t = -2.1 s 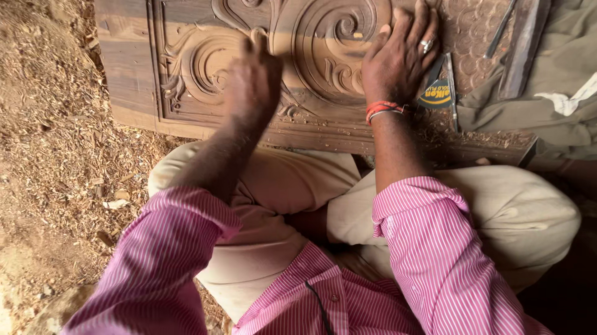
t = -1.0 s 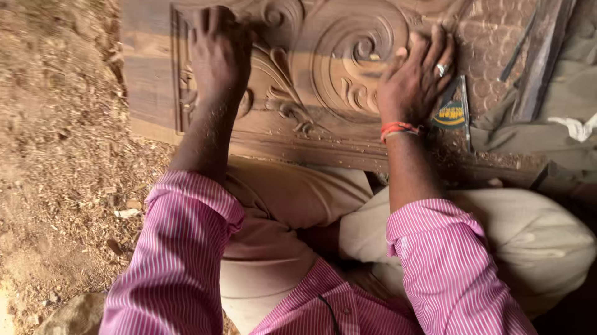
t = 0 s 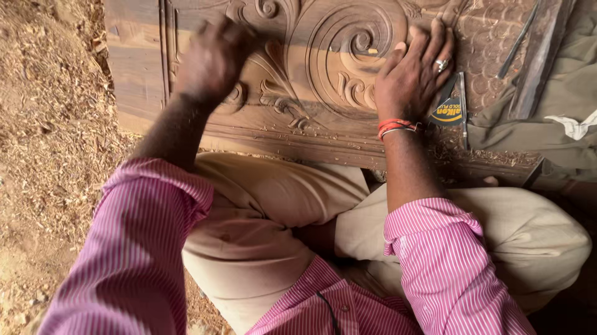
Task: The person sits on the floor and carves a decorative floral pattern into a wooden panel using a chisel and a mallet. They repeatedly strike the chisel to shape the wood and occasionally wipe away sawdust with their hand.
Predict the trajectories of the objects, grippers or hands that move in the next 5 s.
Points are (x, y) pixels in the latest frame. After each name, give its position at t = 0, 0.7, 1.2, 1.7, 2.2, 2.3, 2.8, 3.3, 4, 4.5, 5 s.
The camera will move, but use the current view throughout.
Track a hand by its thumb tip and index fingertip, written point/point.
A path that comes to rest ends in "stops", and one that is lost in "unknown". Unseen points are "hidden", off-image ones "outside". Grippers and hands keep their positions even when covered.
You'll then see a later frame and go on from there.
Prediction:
small folded blue and yellow sandpaper piece: hidden (257, 37) (236, 2) (242, 3) outside outside (202, 24) (186, 50) (189, 60) (203, 41) (195, 52)
left hand: (243, 47)/(256, 36) (251, 50)/(257, 39) (234, 18)/(241, 10) (234, 21)/(243, 11) outside/(216, 5) (221, 2)/(216, 3) (252, 34)/(254, 26) (186, 65)/(193, 57) (194, 78)/(192, 63) (198, 59)/(200, 43) (197, 73)/(196, 64)
right hand: (400, 49)/(416, 28) (402, 47)/(418, 27) (404, 47)/(419, 27) (403, 45)/(418, 27) (404, 44)/(420, 23) (405, 44)/(421, 23) (404, 43)/(419, 24) (405, 40)/(419, 21) (406, 39)/(419, 20) (407, 36)/(421, 17) (407, 30)/(421, 12)

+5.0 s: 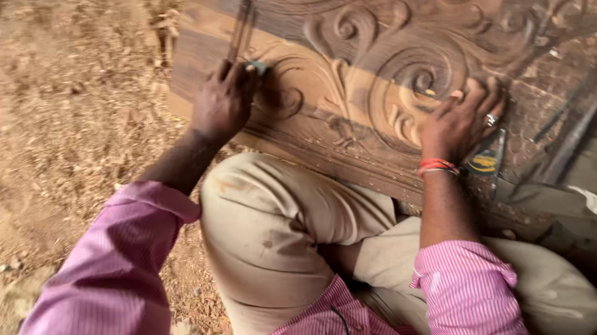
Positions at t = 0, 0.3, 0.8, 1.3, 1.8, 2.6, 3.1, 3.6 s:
small folded blue and yellow sandpaper piece: (257, 68) (239, 88) (252, 91) (249, 91) (253, 103) (280, 62) (289, 57) (250, 104)
left hand: (253, 87)/(254, 78) (244, 101)/(246, 90) (255, 104)/(257, 91) (248, 106)/(256, 92) (254, 123)/(259, 101) (280, 81)/(285, 67) (282, 73)/(286, 61) (245, 123)/(246, 103)
right hand: (455, 94)/(470, 82) (456, 93)/(471, 80) (455, 94)/(471, 81) (455, 95)/(472, 80) (457, 92)/(472, 78) (463, 96)/(477, 80) (463, 95)/(479, 81) (314, 116)/(322, 77)

